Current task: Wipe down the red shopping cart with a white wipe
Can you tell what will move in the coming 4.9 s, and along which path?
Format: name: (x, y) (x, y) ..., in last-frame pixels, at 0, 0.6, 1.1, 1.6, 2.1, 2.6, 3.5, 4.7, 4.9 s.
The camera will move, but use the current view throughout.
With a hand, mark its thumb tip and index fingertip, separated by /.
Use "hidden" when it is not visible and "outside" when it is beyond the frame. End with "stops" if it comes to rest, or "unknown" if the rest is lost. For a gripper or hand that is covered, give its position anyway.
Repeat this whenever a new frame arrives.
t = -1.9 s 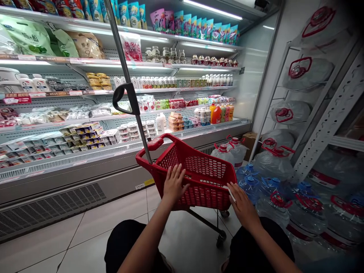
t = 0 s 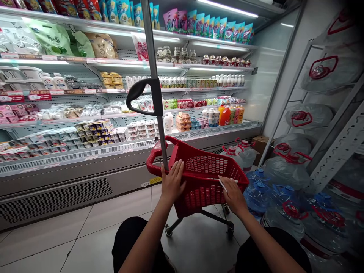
red shopping cart: (199, 179) (200, 177) (200, 178) (199, 178) (202, 175) (201, 174) (197, 172) (197, 173) (196, 175)
white wipe: (226, 184) (191, 183) (223, 182) (226, 184) (206, 184) (229, 187) (214, 187) (217, 200) (227, 193)
left hand: (186, 179)/(185, 162) (186, 184)/(189, 167) (193, 186)/(194, 167) (189, 186)/(191, 167) (192, 189)/(195, 171) (196, 190)/(196, 172) (205, 188)/(204, 173) (214, 202)/(208, 183) (208, 200)/(203, 181)
right hand: (224, 189)/(218, 176) (193, 187)/(186, 172) (219, 189)/(214, 174) (226, 188)/(220, 174) (208, 189)/(204, 176) (221, 192)/(219, 178) (214, 194)/(208, 180) (222, 222)/(211, 205) (237, 209)/(224, 194)

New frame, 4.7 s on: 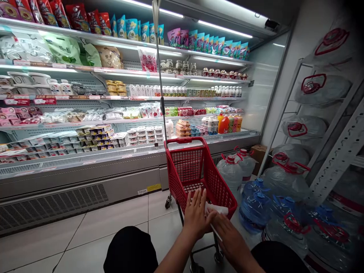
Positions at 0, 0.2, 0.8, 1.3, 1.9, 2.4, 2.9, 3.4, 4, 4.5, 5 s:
red shopping cart: (196, 180) (195, 183) (191, 189) (189, 192) (190, 190) (193, 185) (200, 187) (201, 186) (203, 186) stops
white wipe: (217, 210) (227, 203) (209, 218) (224, 201) (208, 188) (193, 228) (229, 172) (222, 182) (209, 190) (220, 186) (245, 170)
left hand: (213, 212)/(208, 191) (207, 209)/(203, 189) (204, 222)/(199, 198) (198, 233)/(196, 205) (200, 235)/(196, 205) (181, 205)/(176, 185) (185, 204)/(181, 184) (197, 215)/(205, 200) (206, 213)/(204, 191) (204, 212)/(205, 193) (208, 213)/(206, 192)
right hand: (221, 234)/(210, 215) (237, 220)/(224, 204) (227, 228)/(209, 216) (233, 204)/(228, 191) (213, 198)/(204, 192) (192, 239)/(182, 229) (233, 183)/(226, 173) (228, 191)/(219, 180) (218, 200)/(208, 188) (226, 198)/(218, 184) (248, 183)/(244, 170)

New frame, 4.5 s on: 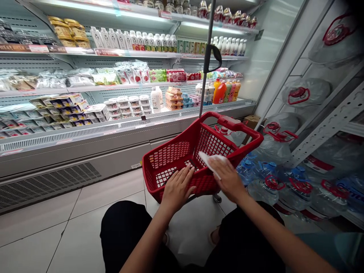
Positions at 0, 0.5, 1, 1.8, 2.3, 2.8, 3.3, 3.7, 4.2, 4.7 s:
red shopping cart: (196, 162) (195, 161) (194, 160) (203, 161) (204, 160) (201, 158) (198, 158) (197, 156) (202, 158) (201, 157)
white wipe: (212, 161) (239, 143) (214, 156) (232, 147) (210, 161) (194, 168) (206, 159) (190, 180) (218, 172) (199, 180)
left hand: (194, 186)/(195, 168) (198, 186)/(197, 167) (197, 183)/(194, 163) (185, 180)/(180, 161) (189, 182)/(181, 162) (190, 182)/(183, 165) (184, 197)/(182, 170) (192, 189)/(183, 166) (194, 186)/(191, 165) (192, 184)/(190, 166)
right hand: (217, 172)/(210, 159) (240, 156)/(238, 142) (219, 166)/(214, 153) (234, 157)/(231, 145) (217, 171)/(210, 159) (197, 182)/(193, 167) (213, 167)/(207, 155) (194, 193)/(185, 181) (222, 183)/(216, 169) (201, 191)/(198, 175)

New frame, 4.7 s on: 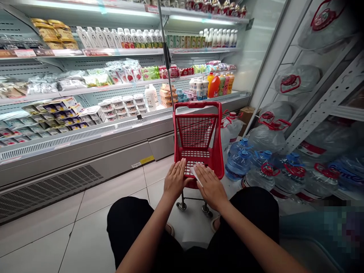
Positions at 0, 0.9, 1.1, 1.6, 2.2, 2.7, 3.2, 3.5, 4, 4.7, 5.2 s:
red shopping cart: (197, 149) (198, 152) (197, 151) (190, 149) (183, 149) (179, 153) (182, 154) (183, 153) (184, 153) stops
white wipe: (196, 171) (205, 176) (202, 177) (215, 167) (206, 166) (223, 166) (202, 158) (226, 158) (213, 159) (187, 156) (202, 158)
left hand: (190, 176)/(187, 159) (196, 182)/(191, 165) (195, 181)/(192, 164) (206, 191)/(206, 172) (196, 175)/(197, 154) (184, 166)/(185, 150) (191, 167)/(193, 150) (195, 167)/(196, 149) (180, 161)/(184, 147) (177, 161)/(179, 148) (174, 159)/(176, 147)
right hand: (199, 181)/(195, 166) (209, 190)/(205, 175) (206, 187)/(199, 175) (215, 176)/(212, 163) (205, 178)/(204, 164) (223, 175)/(220, 161) (204, 168)/(201, 154) (225, 167)/(225, 154) (213, 166)/(209, 153) (188, 162)/(184, 150) (199, 162)/(196, 149)

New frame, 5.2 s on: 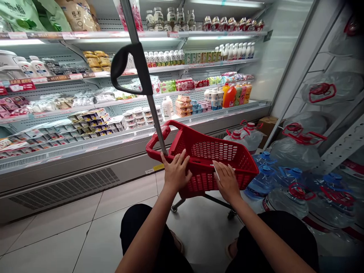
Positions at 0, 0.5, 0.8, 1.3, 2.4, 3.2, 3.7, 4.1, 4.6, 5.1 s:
red shopping cart: (202, 163) (204, 161) (202, 162) (203, 163) (200, 160) (197, 159) (191, 157) (187, 156) (189, 164) (189, 162)
white wipe: (218, 170) (175, 152) (211, 167) (186, 158) (235, 176) (241, 179) (220, 179) (216, 176) (233, 176) (210, 193)
left hand: (189, 168)/(191, 157) (182, 165)/(186, 152) (180, 168)/(183, 152) (180, 167)/(183, 151) (187, 170)/(192, 154) (197, 170)/(198, 157) (203, 172)/(198, 168) (202, 172)/(195, 160) (201, 183)/(198, 166) (195, 181)/(195, 165)
right hand: (214, 174)/(212, 160) (179, 168)/(174, 154) (213, 172)/(206, 159) (189, 172)/(184, 157) (234, 179)/(231, 164) (243, 189)/(238, 174) (227, 196)/(218, 182) (224, 187)/(215, 174) (241, 190)/(228, 178) (217, 213)/(205, 196)

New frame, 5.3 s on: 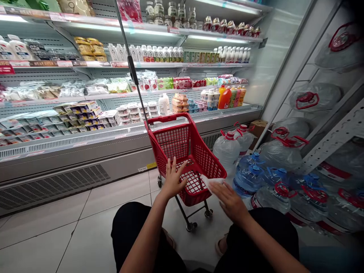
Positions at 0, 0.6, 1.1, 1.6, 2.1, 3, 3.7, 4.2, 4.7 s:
red shopping cart: (185, 162) (187, 160) (190, 163) (193, 164) (191, 162) (191, 161) (195, 160) stops
white wipe: (212, 183) (203, 189) (211, 187) (207, 192) (197, 180) (186, 180) (189, 174) (207, 160) (230, 147)
left hand: (184, 179)/(186, 162) (186, 172)/(184, 159) (195, 184)/(193, 166) (188, 181)/(190, 165) (186, 176)/(181, 162) (180, 174)/(174, 159) (189, 177)/(184, 160) (186, 173)/(181, 158) (189, 176)/(184, 161)
right hand: (223, 200)/(210, 187) (206, 206)/(193, 188) (225, 200)/(209, 190) (219, 211)/(203, 199) (204, 195)/(193, 182) (196, 190)/(182, 180) (197, 185)/(185, 174) (211, 170)/(202, 158) (234, 159)/(226, 146)

